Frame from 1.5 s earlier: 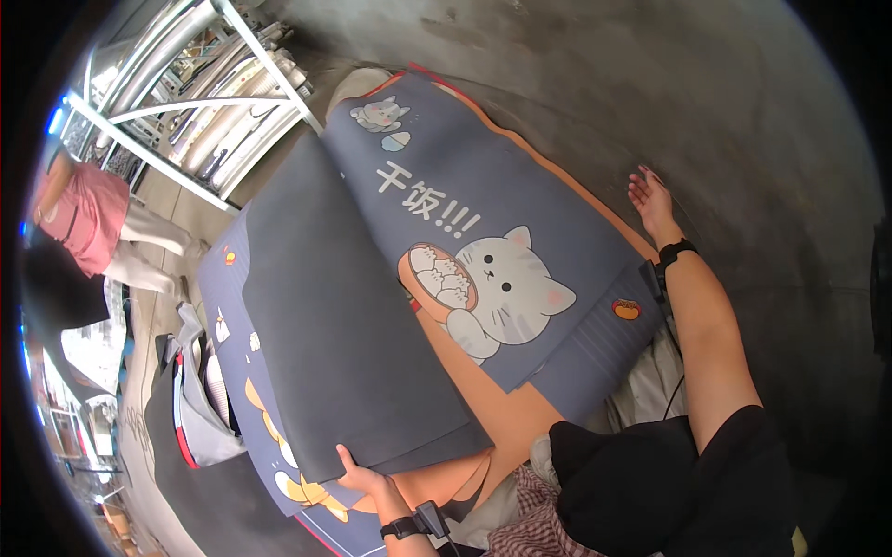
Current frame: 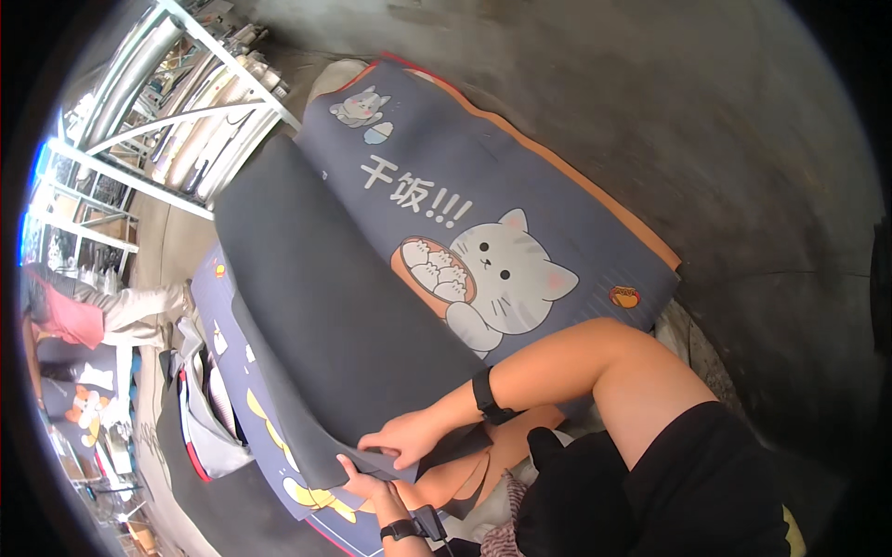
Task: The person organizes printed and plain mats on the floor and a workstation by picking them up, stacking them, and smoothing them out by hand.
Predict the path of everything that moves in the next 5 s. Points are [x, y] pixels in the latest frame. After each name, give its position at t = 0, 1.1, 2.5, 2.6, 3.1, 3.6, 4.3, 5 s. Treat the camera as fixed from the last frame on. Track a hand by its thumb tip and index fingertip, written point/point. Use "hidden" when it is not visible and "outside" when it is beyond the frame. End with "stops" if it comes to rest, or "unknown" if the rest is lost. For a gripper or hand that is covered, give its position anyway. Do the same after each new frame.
bunch of printed mats with dark gray backing: [334, 306] [340, 327] [333, 343] [333, 343] [335, 337] [333, 349] [385, 278] [430, 266]
left hand: [338, 454]/[339, 451] [326, 454]/[330, 446] [626, 306]/[636, 274] [549, 325]/[553, 298] [308, 441]/[295, 454] [308, 478]/[325, 460] [460, 335]/[449, 294] [447, 368]/[429, 345]
right hand: [399, 466]/[367, 453] [639, 114]/[628, 99] [639, 107]/[642, 80] [620, 127]/[622, 107] [587, 146]/[590, 135] [582, 149]/[579, 140] [638, 92]/[620, 76] [596, 142]/[600, 126]

